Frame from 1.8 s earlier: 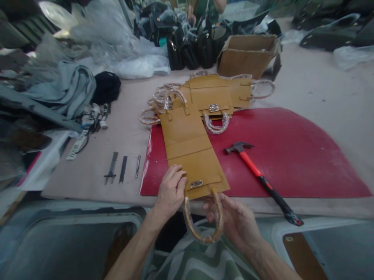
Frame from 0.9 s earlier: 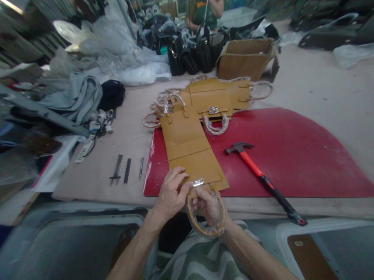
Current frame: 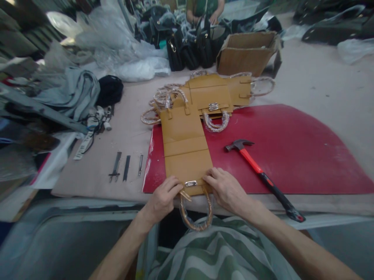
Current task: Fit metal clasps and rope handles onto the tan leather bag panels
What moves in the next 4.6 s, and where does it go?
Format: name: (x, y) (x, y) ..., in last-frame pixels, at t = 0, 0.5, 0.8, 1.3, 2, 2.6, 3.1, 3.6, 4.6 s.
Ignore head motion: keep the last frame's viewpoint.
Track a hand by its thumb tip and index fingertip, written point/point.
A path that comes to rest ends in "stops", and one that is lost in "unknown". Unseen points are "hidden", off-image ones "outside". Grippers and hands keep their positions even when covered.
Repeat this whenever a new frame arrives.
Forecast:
flat dark metal chisel: (126, 168) (126, 168) (126, 168) (126, 168) (126, 168) (126, 161) (177, 169) (174, 169) (172, 172)
left hand: (174, 190)/(185, 188) (167, 193)/(179, 199) (168, 194)/(178, 200) (173, 195)/(180, 184) (129, 167)/(128, 168) (131, 161)/(126, 161) (180, 173)/(179, 168) (180, 171)/(176, 166) (178, 174)/(176, 171)
right hand: (212, 185)/(204, 183) (206, 189)/(205, 189) (210, 189)/(206, 190) (203, 194)/(199, 179) (201, 185)/(197, 173) (201, 188)/(197, 174) (227, 194)/(222, 196) (204, 198)/(204, 199) (192, 182)/(189, 197)

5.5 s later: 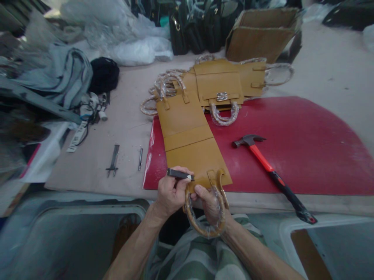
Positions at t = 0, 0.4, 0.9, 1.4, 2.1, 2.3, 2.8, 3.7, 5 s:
red and black claw hammer: (271, 171) (271, 171) (271, 171) (277, 189) (327, 231) (263, 192) (257, 163) (264, 175) (264, 175)
flat dark metal chisel: (180, 174) (181, 169) (185, 174) (188, 172) (187, 171) (187, 173) (195, 174) (174, 172) (182, 167)
left hand: (186, 177)/(187, 174) (186, 173)/(188, 170) (188, 177)/(191, 174) (189, 177)/(192, 174) (189, 177)/(192, 176) (189, 177)/(192, 176) (193, 179)/(196, 177) (181, 175)/(180, 171) (192, 171)/(188, 168)
right hand: (195, 185)/(193, 194) (191, 183)/(189, 192) (233, 192)/(230, 196) (261, 175)/(265, 180) (268, 210)/(265, 219) (249, 193)/(255, 200) (241, 169)/(241, 163) (227, 192)/(225, 188) (202, 188)/(197, 194)

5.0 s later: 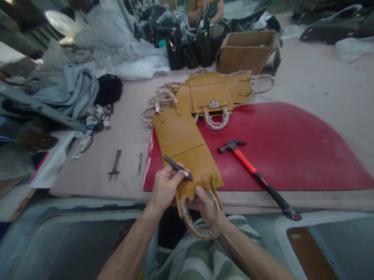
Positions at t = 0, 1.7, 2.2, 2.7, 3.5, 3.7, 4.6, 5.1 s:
red and black claw hammer: (255, 173) (255, 173) (255, 173) (255, 173) (255, 173) (255, 173) (252, 194) (262, 181)
flat dark metal chisel: (178, 167) (173, 169) (174, 171) (180, 174) (189, 176) stops
left hand: (186, 170)/(184, 168) (183, 172)/(183, 170) (183, 174)/(184, 172) (187, 177)/(189, 175) (191, 179)/(194, 177) stops
right hand: (197, 186)/(192, 193) (196, 189)/(196, 192) (197, 188)/(199, 199) (195, 187)/(193, 201) (202, 198)/(205, 206) (235, 189)/(232, 194) (249, 192)/(252, 202) (244, 182)/(252, 189)

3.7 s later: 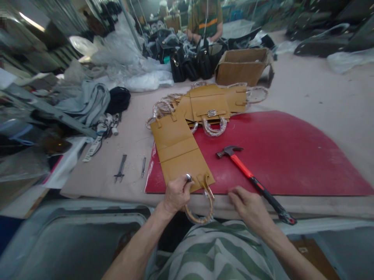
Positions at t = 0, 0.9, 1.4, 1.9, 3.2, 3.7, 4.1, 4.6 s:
red and black claw hammer: (251, 177) (240, 191) (251, 181) (236, 164) (236, 168) stops
flat dark metal chisel: (189, 178) (188, 179) (188, 176) (189, 178) hidden (134, 164) stops
thin silver hole punch: (143, 167) (143, 167) (143, 167) (143, 167) (142, 160) (180, 170) stops
left hand: (190, 182)/(192, 180) (190, 181)/(192, 181) (190, 181)/(192, 181) (192, 181)/(193, 179) (144, 162)/(141, 164) (183, 168)/(180, 165) (179, 169)/(176, 166) (183, 173)/(184, 170)
right hand: (230, 192)/(228, 197) (235, 189)/(239, 198) (234, 182)/(242, 189) (230, 161)/(232, 162) (195, 186)/(191, 170) stops

